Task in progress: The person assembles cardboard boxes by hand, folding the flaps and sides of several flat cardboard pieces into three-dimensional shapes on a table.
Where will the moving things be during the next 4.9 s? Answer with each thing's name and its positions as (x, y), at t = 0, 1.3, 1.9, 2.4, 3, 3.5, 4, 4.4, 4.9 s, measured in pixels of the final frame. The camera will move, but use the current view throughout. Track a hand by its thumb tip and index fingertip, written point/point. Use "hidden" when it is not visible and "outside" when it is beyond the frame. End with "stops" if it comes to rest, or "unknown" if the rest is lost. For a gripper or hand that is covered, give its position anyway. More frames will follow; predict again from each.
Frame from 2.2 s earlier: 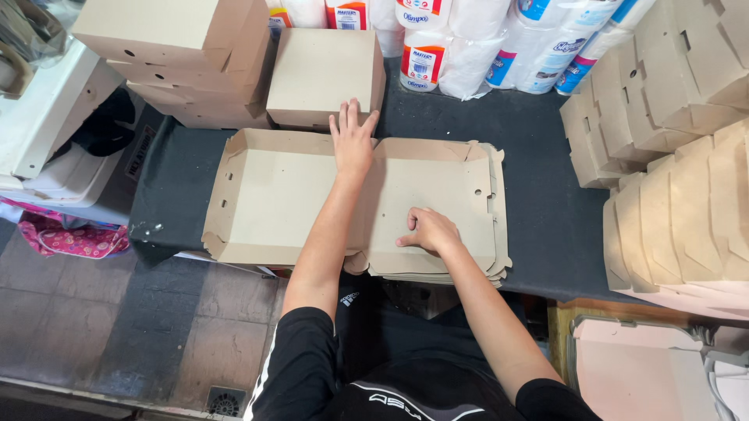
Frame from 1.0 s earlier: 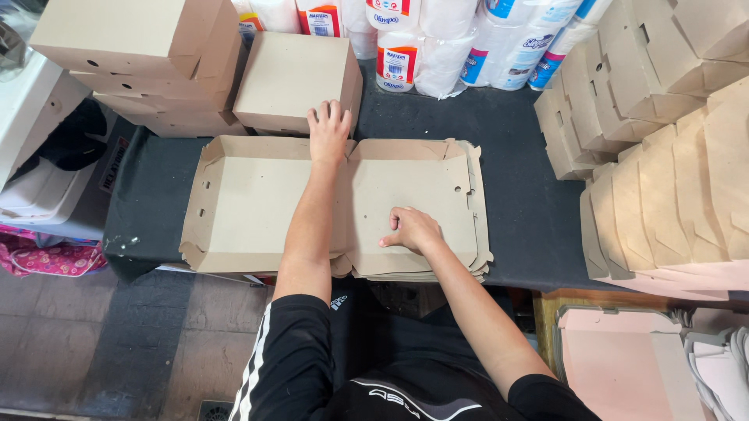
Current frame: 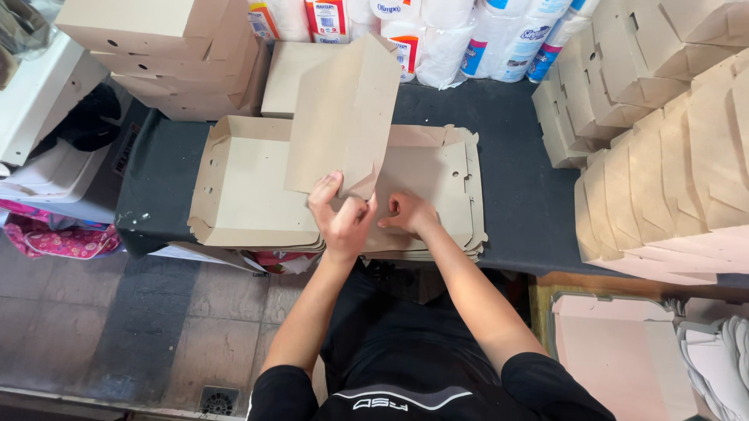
brown cardboard clamshell box: (342, 123) (435, 186) (400, 187) (396, 182) (398, 178) (392, 177) (375, 177) (370, 193) (373, 191)
left hand: (370, 187)/(361, 208) (430, 245)/(386, 244) (357, 219)/(329, 218) (394, 237)/(393, 214) (399, 225)/(408, 218) (402, 244)/(408, 238) (397, 249)/(396, 242) (426, 243)/(433, 246) (434, 237)/(438, 237)
right hand: (377, 228)/(393, 213) (415, 253)/(435, 219) (424, 245)/(431, 225) (436, 231)/(431, 213) (427, 235)/(426, 213) (429, 235)/(452, 203) (406, 261)/(423, 228) (417, 258)/(452, 218) (423, 257)/(461, 216)

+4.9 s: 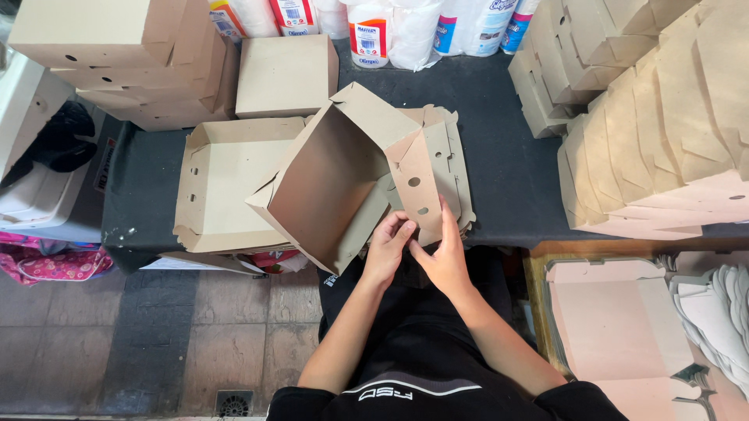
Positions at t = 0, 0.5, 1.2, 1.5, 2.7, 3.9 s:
brown cardboard clamshell box: (349, 181) (347, 179) (358, 179) (353, 173) (375, 182) (401, 178)
left hand: (416, 221)/(420, 220) (416, 222)/(422, 219) (406, 214)/(417, 197) (408, 217)/(415, 200) (422, 224)/(412, 222) (419, 194)/(411, 176)
right hand: (408, 242)/(441, 197) (412, 245)/(446, 195) (438, 225)/(456, 192) (420, 224)/(444, 185) (424, 232)/(444, 193) (428, 236)/(460, 206)

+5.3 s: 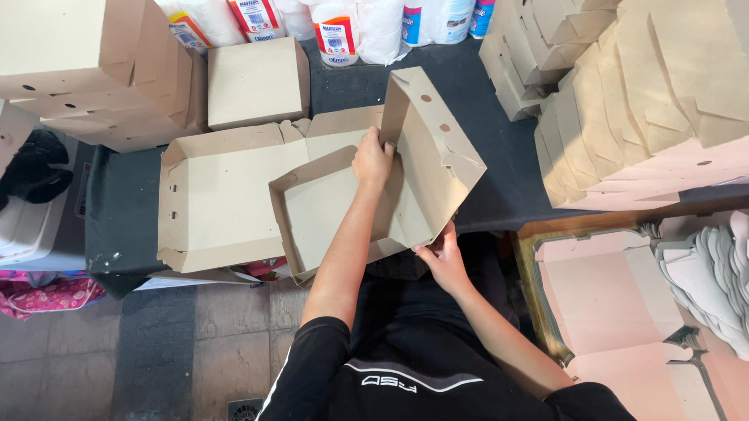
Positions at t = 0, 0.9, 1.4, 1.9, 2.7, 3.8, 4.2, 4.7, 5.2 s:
brown cardboard clamshell box: (384, 181) (402, 182) (388, 182) (374, 185) (376, 183) (385, 185) stops
left hand: (386, 144)/(381, 140) (403, 167)/(388, 144) (359, 235)/(362, 221) (312, 286)/(307, 265) (327, 276)/(324, 276) (280, 182)/(277, 177) (285, 184)/(281, 180) (282, 185)/(275, 180) (283, 181)/(282, 179)
right hand: (416, 247)/(439, 212) (445, 233)/(452, 213) (450, 226)/(456, 220) (378, 241)/(383, 237) (353, 262)/(350, 258) (364, 270)/(363, 267) (364, 272)/(363, 269) (374, 272)/(366, 267) (375, 272)/(367, 267)

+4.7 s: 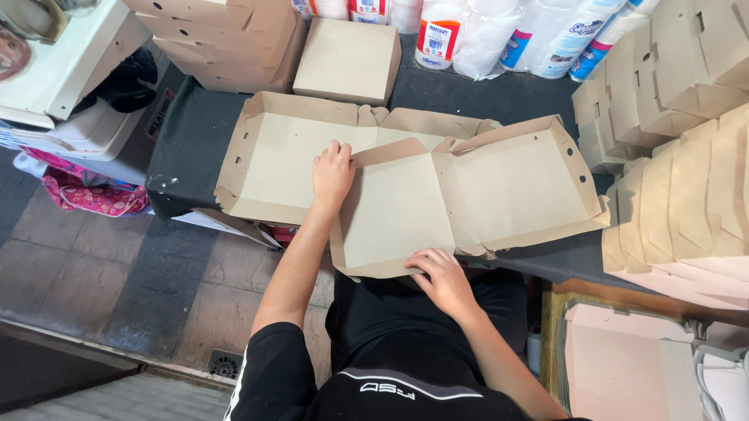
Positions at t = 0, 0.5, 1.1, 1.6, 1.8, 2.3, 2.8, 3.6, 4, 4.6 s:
brown cardboard clamshell box: (451, 196) (450, 197) (444, 194) (425, 184) (402, 181) (363, 180) (347, 176) (351, 173) (353, 170) (362, 170)
left hand: (348, 165)/(344, 158) (351, 161)/(351, 159) (320, 191)/(309, 164) (310, 227)/(314, 207) (327, 227)/(324, 210) (276, 211)/(280, 211) (256, 216)/(247, 217) (397, 234)/(393, 218) (405, 234)/(397, 219) (465, 200)/(465, 171)
right hand: (415, 276)/(409, 268) (416, 277)/(409, 269) (425, 270)/(410, 259) (396, 242)/(377, 230) (369, 235)/(349, 225) (330, 255)/(315, 233) (345, 256)/(334, 242) (447, 243)/(450, 224) (457, 242)/(463, 224) (457, 243)/(456, 231)

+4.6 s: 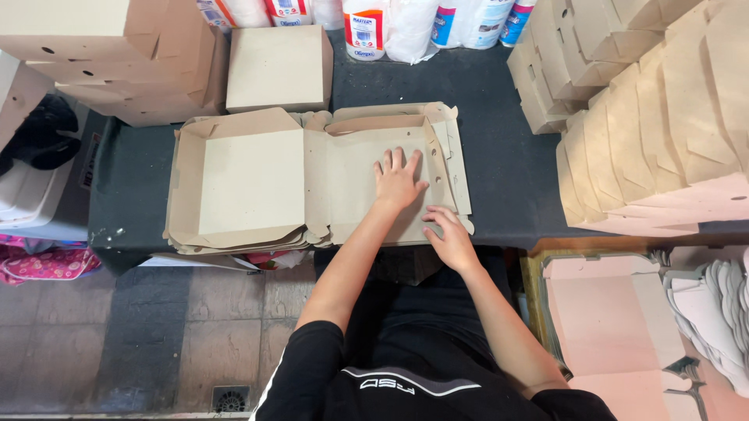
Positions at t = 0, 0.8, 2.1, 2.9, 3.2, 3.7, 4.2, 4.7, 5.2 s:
brown cardboard clamshell box: (730, 82) (730, 82) (730, 82) outside outside outside (599, 109) (435, 158) (403, 162)
left hand: (425, 184)/(419, 155) (442, 157)/(425, 131) (514, 245)/(521, 227) (504, 262)/(514, 249) (502, 261)/(511, 248) (494, 254)/(502, 240) (474, 244)/(480, 227) (430, 221)/(424, 194) (418, 211)/(415, 183)
right hand: (425, 229)/(423, 217) (430, 229)/(428, 221) (603, 206)/(619, 193) (741, 154)/outside outside (718, 211)/outside (573, 242)/(664, 225) (476, 211)/(512, 172) (448, 204)/(473, 169)

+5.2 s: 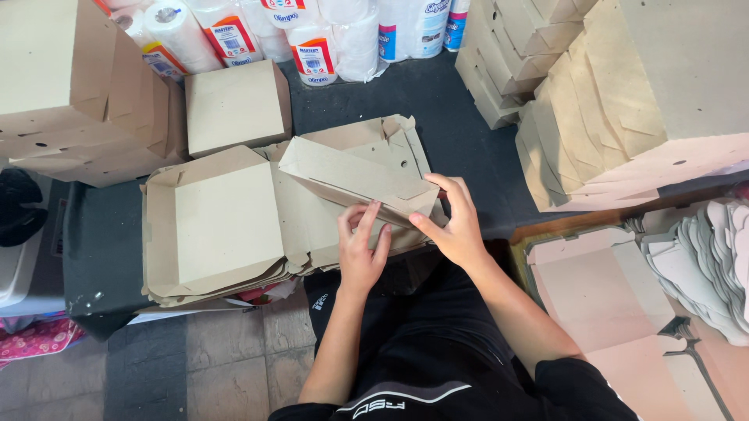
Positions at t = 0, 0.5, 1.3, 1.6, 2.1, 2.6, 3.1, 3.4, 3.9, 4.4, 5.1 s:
brown cardboard clamshell box: (360, 181) (360, 182) (362, 178) (370, 172) (385, 178) (386, 191) (370, 183) (362, 181) (354, 181) (347, 183) (342, 189)
left hand: (387, 225)/(377, 198) (395, 221)/(374, 191) (400, 233)/(368, 194) (394, 240)/(350, 197) (405, 288)/(396, 216) (397, 248)/(375, 204) (315, 207)/(305, 191) (283, 219)/(287, 209) (380, 248)/(373, 243) (419, 252)/(413, 248) (422, 224)/(413, 220)
right hand: (411, 214)/(429, 176) (409, 209)/(414, 169) (425, 180)/(426, 148) (436, 165)/(438, 137) (475, 141)/(464, 137) (436, 173)/(452, 149) (434, 217)/(454, 180) (439, 235)/(462, 191) (445, 232)/(463, 190) (443, 238)/(460, 190) (450, 252)/(463, 201)

